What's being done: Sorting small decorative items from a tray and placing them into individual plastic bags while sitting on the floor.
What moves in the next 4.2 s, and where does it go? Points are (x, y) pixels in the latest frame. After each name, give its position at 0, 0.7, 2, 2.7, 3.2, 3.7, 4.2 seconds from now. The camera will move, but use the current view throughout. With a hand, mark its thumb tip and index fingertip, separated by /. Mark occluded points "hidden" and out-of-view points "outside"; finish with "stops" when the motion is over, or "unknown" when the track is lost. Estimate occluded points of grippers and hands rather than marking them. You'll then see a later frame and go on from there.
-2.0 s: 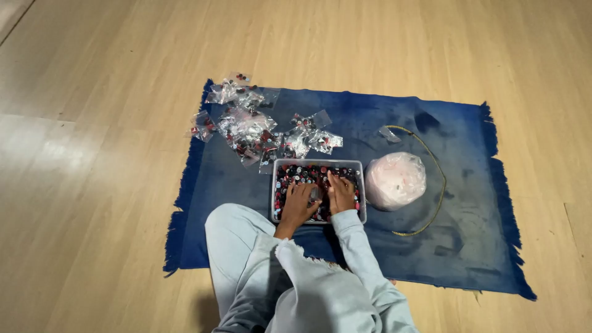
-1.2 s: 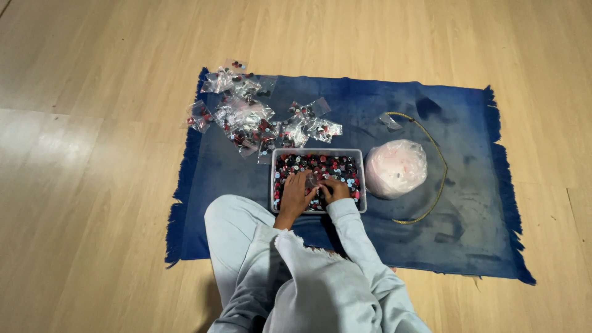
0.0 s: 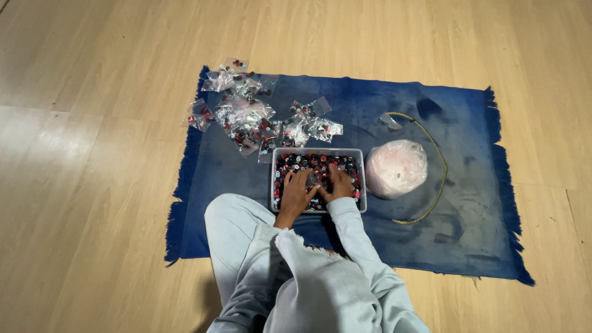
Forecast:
right hand: (320, 187)/(330, 167) (326, 181)/(340, 185) (315, 176)/(318, 167) (331, 177)/(330, 175) (326, 176)/(332, 175) (332, 173)/(336, 170) (326, 184)/(331, 180)

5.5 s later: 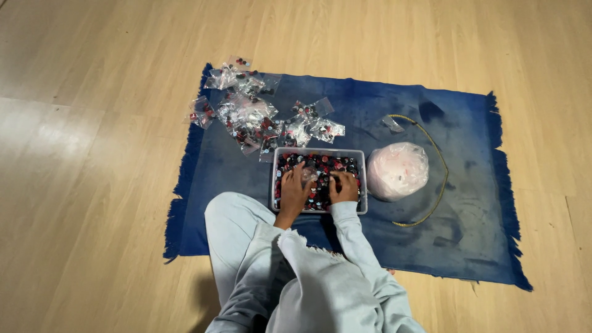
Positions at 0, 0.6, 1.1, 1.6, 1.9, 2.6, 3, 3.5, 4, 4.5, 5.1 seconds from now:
small clear plastic bag with buttons: (309, 175) (307, 173) (310, 175) (313, 179) (313, 179) (315, 180) (297, 171) (297, 174) (311, 178) stops
left hand: (313, 180)/(303, 163) (310, 178)/(302, 167) (313, 179)/(306, 169) (317, 184)/(311, 171) (317, 185)/(311, 172) (319, 187)/(312, 172) (300, 173)/(294, 163) (300, 174)/(294, 164) (315, 182)/(310, 170) (318, 185)/(314, 171) (318, 187)/(314, 171)
right hand: (332, 178)/(333, 172) (316, 195)/(325, 187) (329, 180)/(331, 182) (333, 178)/(337, 174) (336, 177)/(339, 176) (331, 178)/(332, 175) (305, 187)/(309, 170) (310, 204)/(309, 196) (330, 184)/(333, 182) (340, 181)/(341, 176) (325, 184)/(324, 176)

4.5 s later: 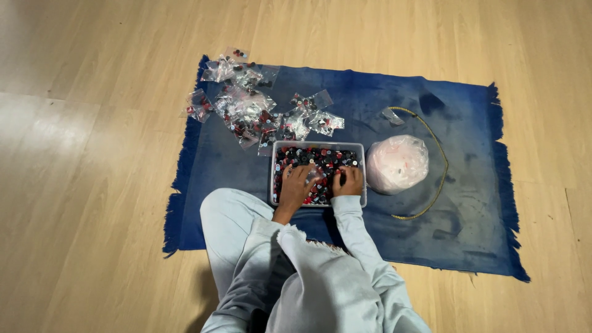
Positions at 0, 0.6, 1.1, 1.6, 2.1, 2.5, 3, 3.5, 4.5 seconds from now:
right hand: (339, 174)/(340, 170) (324, 177)/(324, 170) (327, 178)/(328, 173) (326, 177)/(337, 178) (334, 173)/(335, 166) (330, 174)/(329, 168) (325, 179)/(324, 176) (329, 174)/(332, 170) (323, 180)/(321, 171)

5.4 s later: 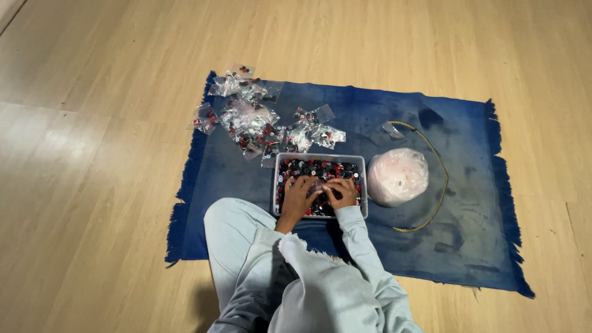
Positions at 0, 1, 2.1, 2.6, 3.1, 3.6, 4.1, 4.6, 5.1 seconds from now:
small clear plastic bag with buttons: (316, 187) (314, 183) (295, 176) (296, 177) (310, 181) (313, 183) (313, 187) (315, 185) (315, 183)
left hand: (320, 193)/(316, 178) (317, 187)/(311, 176) (298, 177)/(292, 168) (299, 178)/(294, 168) (311, 185)/(307, 173) (315, 187)/(312, 174) (320, 194)/(317, 180) (317, 189)/(315, 177) (315, 188)/(311, 176)
right hand: (326, 188)/(327, 186) (343, 187)/(339, 172) (304, 197)/(305, 178) (311, 209)/(309, 204) (328, 190)/(328, 187) (327, 192)/(333, 190) (324, 189)/(323, 185) (333, 186)/(343, 173) (320, 191)/(319, 187)

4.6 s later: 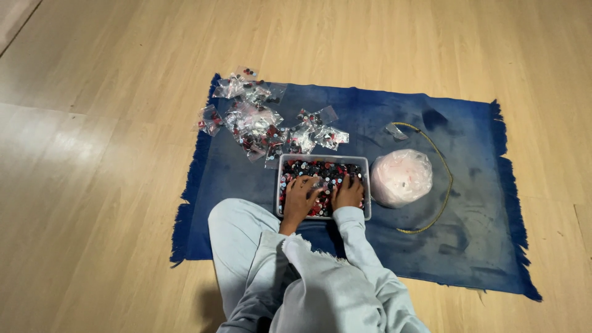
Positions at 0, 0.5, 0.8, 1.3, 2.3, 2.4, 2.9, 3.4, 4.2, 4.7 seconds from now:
small clear plastic bag with buttons: (318, 186) (319, 184) (320, 186) (316, 182) (315, 183) (316, 183) (317, 183) (297, 177) (310, 180) (316, 186)
left hand: (321, 191)/(318, 179) (318, 189)/(315, 177) (321, 193)/(319, 180) (317, 187)/(315, 176) (317, 187)/(313, 176) (317, 186)/(313, 176) (318, 188)/(314, 176) (299, 178)/(295, 169) (313, 184)/(308, 172) (316, 194)/(316, 176)
right hand: (336, 187)/(347, 174) (324, 193)/(323, 188) (330, 187)/(333, 182) (345, 197)/(356, 187) (332, 184)/(333, 180) (332, 185)/(333, 181) (326, 183)/(326, 177) (312, 213)/(308, 197) (341, 187)/(343, 171) (319, 186)/(321, 180)

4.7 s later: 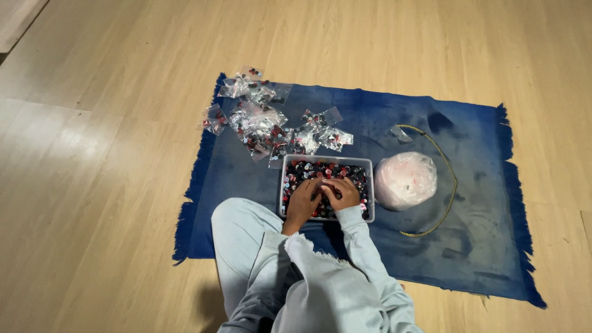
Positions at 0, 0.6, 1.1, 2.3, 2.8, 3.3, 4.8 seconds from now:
small clear plastic bag with buttons: (320, 187) (321, 192) (321, 193) (273, 137) stops
small empty clear plastic bag: hidden hidden hidden (401, 190) (403, 177) (338, 183) (320, 197)
left hand: (320, 195)/(321, 177) (316, 186)/(315, 182) (318, 186)/(316, 185) (301, 177)/(299, 170) (320, 186)/(316, 175) (325, 183)/(327, 182) (319, 189)/(322, 185)
right hand: (323, 187)/(326, 181) (329, 189)/(333, 182) (329, 187)/(332, 186) (396, 189)/(403, 187) (397, 172)/(417, 168) (350, 179)/(354, 170) (327, 191)/(329, 189)

